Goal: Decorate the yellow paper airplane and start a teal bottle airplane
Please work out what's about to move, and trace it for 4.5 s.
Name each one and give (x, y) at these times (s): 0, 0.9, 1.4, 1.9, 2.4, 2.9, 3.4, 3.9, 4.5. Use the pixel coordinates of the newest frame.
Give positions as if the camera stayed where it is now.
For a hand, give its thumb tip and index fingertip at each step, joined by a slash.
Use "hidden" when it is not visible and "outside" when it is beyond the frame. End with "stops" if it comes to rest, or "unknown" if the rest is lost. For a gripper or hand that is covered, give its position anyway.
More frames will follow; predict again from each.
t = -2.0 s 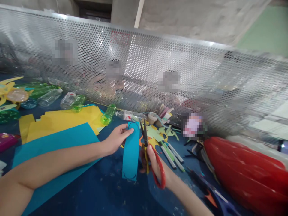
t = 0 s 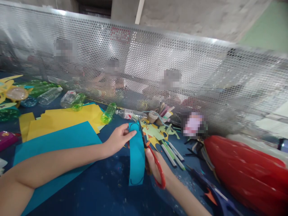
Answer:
teal paper strip: (137, 154) (138, 154) (137, 154) (137, 155) (133, 156) (124, 152) (122, 148) (129, 134) (130, 120)
left hand: (139, 131)/(137, 132) (139, 132)/(138, 132) (139, 131)/(137, 133) (138, 131)/(137, 133) (137, 129)/(137, 132) (135, 126)/(135, 128) (132, 127)/(130, 120) (144, 151)/(145, 144) (135, 131)/(135, 130)

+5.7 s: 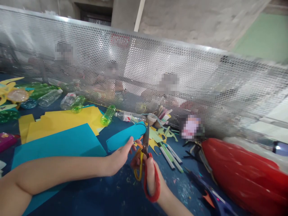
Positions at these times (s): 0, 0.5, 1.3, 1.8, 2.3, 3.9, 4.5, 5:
teal paper strip: (126, 136) (124, 138) (125, 138) (125, 136) (126, 133) (123, 123) (122, 121) (123, 123)
left hand: (130, 136)/(139, 144) (131, 138)/(141, 145) (132, 138)/(141, 144) (132, 135)/(143, 142) (131, 133)/(140, 142) (130, 127)/(131, 134) (127, 124)/(126, 131) (131, 125)/(131, 133)

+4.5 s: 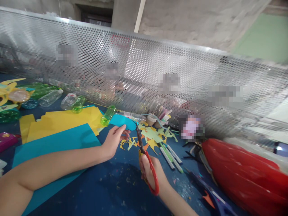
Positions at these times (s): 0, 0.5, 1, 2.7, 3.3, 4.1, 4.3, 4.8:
teal paper strip: (122, 121) (123, 124) (125, 127) (125, 127) (126, 124) (124, 124) (125, 125) (126, 126)
left hand: (127, 125)/(126, 132) (131, 126)/(131, 133) (133, 130)/(134, 135) (133, 130)/(133, 135) (133, 128)/(132, 135) (132, 127)/(133, 132) (133, 128)/(132, 132) (133, 128)/(133, 134)

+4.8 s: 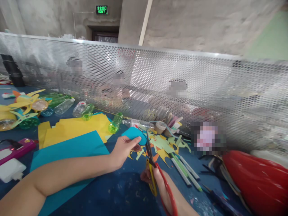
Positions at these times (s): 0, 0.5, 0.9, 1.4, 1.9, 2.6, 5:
right hand: (152, 165)/(144, 178) (153, 165)/(146, 178) (154, 164)/(146, 178) (153, 164)/(152, 183) (153, 164)/(154, 184) (154, 164)/(153, 183) (152, 163)/(157, 181)

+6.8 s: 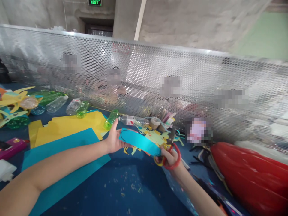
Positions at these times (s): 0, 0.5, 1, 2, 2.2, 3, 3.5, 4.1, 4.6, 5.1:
teal paper strip: (140, 141) (125, 167) (135, 158) (141, 162) (142, 162) (142, 161) (142, 161) (135, 142) (137, 158) (129, 158)
red and yellow scissors: (169, 149) (160, 150) (155, 152) (152, 158) (152, 159) (152, 158) (151, 158) (155, 152) stops
left hand: (121, 119)/(135, 132) (142, 162)/(142, 162) (139, 136)/(139, 136) (142, 138)/(140, 138) (142, 138)/(140, 138) (142, 139)/(140, 139) (141, 138)/(140, 139) (129, 128)/(127, 127) (140, 152)/(143, 148) (143, 139)/(139, 139)
right hand: (158, 148)/(161, 152) (159, 144)/(154, 156) (156, 146)/(152, 162) (149, 155)/(148, 170) (148, 155)/(148, 170) (147, 156)/(148, 168) (147, 155)/(148, 170) (142, 160)/(151, 160) (149, 163)/(151, 161) (156, 149)/(149, 160)

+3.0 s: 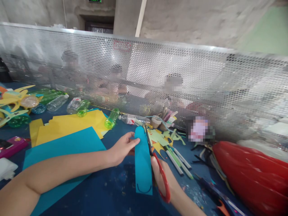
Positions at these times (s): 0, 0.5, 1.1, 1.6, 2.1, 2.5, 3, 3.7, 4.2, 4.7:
teal paper strip: (143, 160) (143, 160) (136, 141) (137, 157) (130, 157) (136, 158) (136, 159) (135, 158) (135, 160) (134, 166)
red and yellow scissors: (153, 157) (152, 157) (156, 151) (155, 152) (157, 151) (153, 157) (152, 157) (150, 158) stops
left hand: (143, 138)/(141, 138) (142, 137)/(141, 138) (130, 127)/(128, 126) (141, 151)/(144, 147) (143, 138)/(140, 138) (143, 136)/(142, 137) (143, 140)/(143, 137) (143, 142)/(143, 141) (143, 142)/(143, 142) (142, 139)/(141, 144)
right hand: (147, 155)/(149, 168) (148, 154)/(149, 169) (142, 159)/(152, 159) (149, 162)/(152, 160) (157, 148)/(150, 159) (151, 155)/(145, 162) (149, 157)/(147, 167) (147, 159)/(147, 168) (147, 158)/(149, 171) (148, 160)/(149, 175)

